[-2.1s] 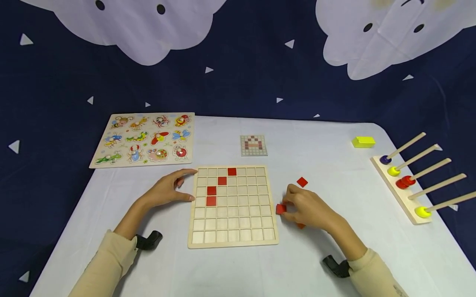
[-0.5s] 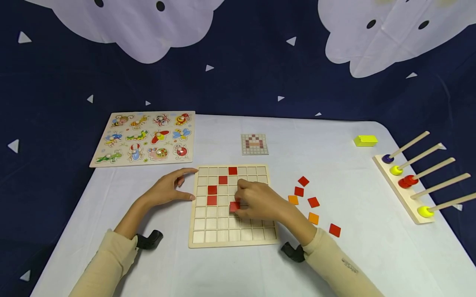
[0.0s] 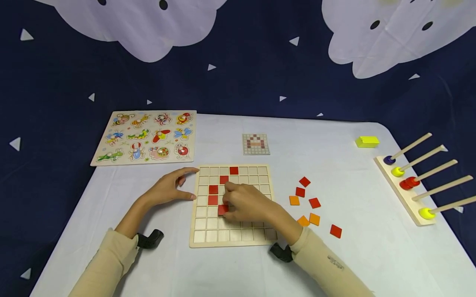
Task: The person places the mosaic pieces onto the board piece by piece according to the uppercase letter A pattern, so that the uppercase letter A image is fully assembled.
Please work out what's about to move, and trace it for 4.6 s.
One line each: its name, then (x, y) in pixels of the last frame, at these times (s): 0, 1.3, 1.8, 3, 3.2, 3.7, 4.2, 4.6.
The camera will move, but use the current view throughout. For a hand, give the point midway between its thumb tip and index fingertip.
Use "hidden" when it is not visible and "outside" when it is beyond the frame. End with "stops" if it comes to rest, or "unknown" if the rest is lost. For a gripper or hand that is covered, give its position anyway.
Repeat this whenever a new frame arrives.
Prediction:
red square tile: (223, 210) (212, 211) stops
red square tile: (304, 181) (304, 181) (304, 181) (305, 181) (304, 181) (305, 183) (296, 181) (279, 177)
right hand: (227, 213) (214, 214) (240, 201) (304, 182) (307, 183) (308, 186) (299, 184) (282, 179)

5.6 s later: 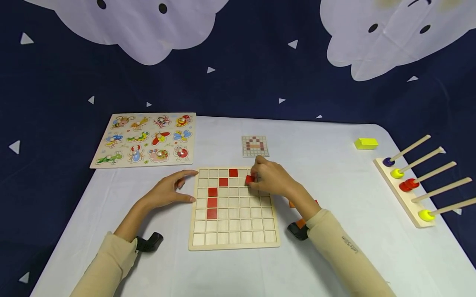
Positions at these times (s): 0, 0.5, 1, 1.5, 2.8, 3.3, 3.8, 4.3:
red square tile: (301, 194) (301, 194) (301, 194) hidden (301, 193) (303, 195) (293, 193) (272, 191)
right hand: (251, 182) (246, 183) (245, 185) (246, 183) (297, 194) (303, 198) (293, 194) (271, 193)

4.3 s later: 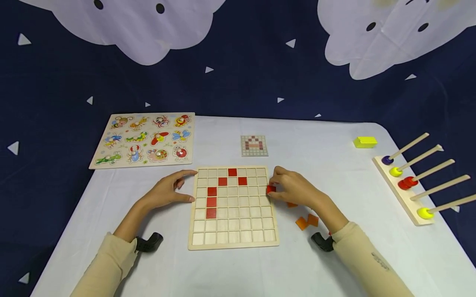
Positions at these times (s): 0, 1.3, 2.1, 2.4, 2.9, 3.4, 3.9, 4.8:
red square tile: (271, 190) (252, 190) stops
red square tile: (314, 204) (314, 204) hidden hidden (314, 202) (316, 205) (307, 202) (278, 200)
right hand: (270, 192) (252, 193) (277, 193) (295, 197) (311, 205) (317, 208) (309, 206) (278, 203)

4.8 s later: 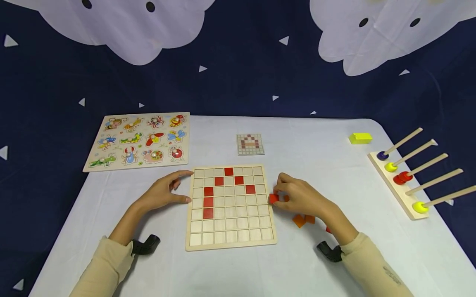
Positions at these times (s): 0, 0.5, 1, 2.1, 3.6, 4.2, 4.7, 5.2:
red square tile: (274, 199) (259, 199) (252, 199) stops
red square tile: (329, 230) (329, 230) (329, 230) (329, 230) (332, 227) (322, 222) (300, 217) (281, 212)
right hand: (275, 202) (260, 201) (253, 201) (289, 205) (332, 231) (324, 227) (302, 220) (284, 216)

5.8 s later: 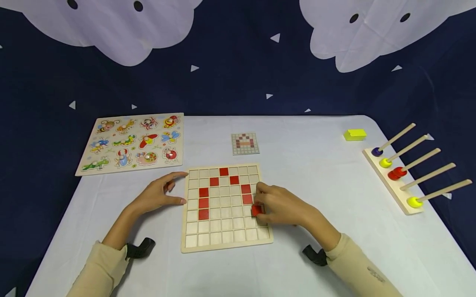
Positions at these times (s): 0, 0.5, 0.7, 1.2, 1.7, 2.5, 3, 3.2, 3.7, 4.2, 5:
orange square tile: (285, 197) (285, 197) (285, 197) (285, 197) (285, 197) (286, 201) (274, 199) (267, 200) (248, 199) (237, 199) (218, 199)
right hand: (259, 214) (251, 212) (251, 213) (251, 211) (277, 203) (287, 204) (274, 202) (268, 202) (251, 201) (239, 202) (221, 202)

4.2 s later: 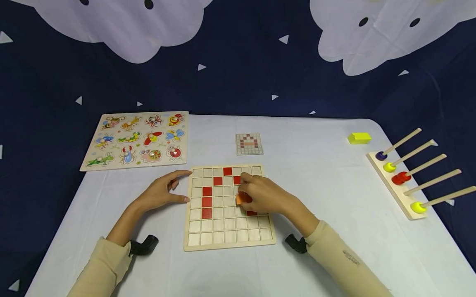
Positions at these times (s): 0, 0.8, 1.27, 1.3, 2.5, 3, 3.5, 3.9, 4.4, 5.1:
orange square tile: (241, 199) (222, 198) (217, 200) stops
orange square tile: (310, 219) (310, 219) (310, 219) (310, 219) (310, 219) (310, 219) (310, 219) (309, 216) (306, 213) (276, 204)
right hand: (243, 202) (225, 201) (221, 202) (220, 202) (269, 205) (293, 211) (306, 217) (309, 220) (306, 218) (276, 206)

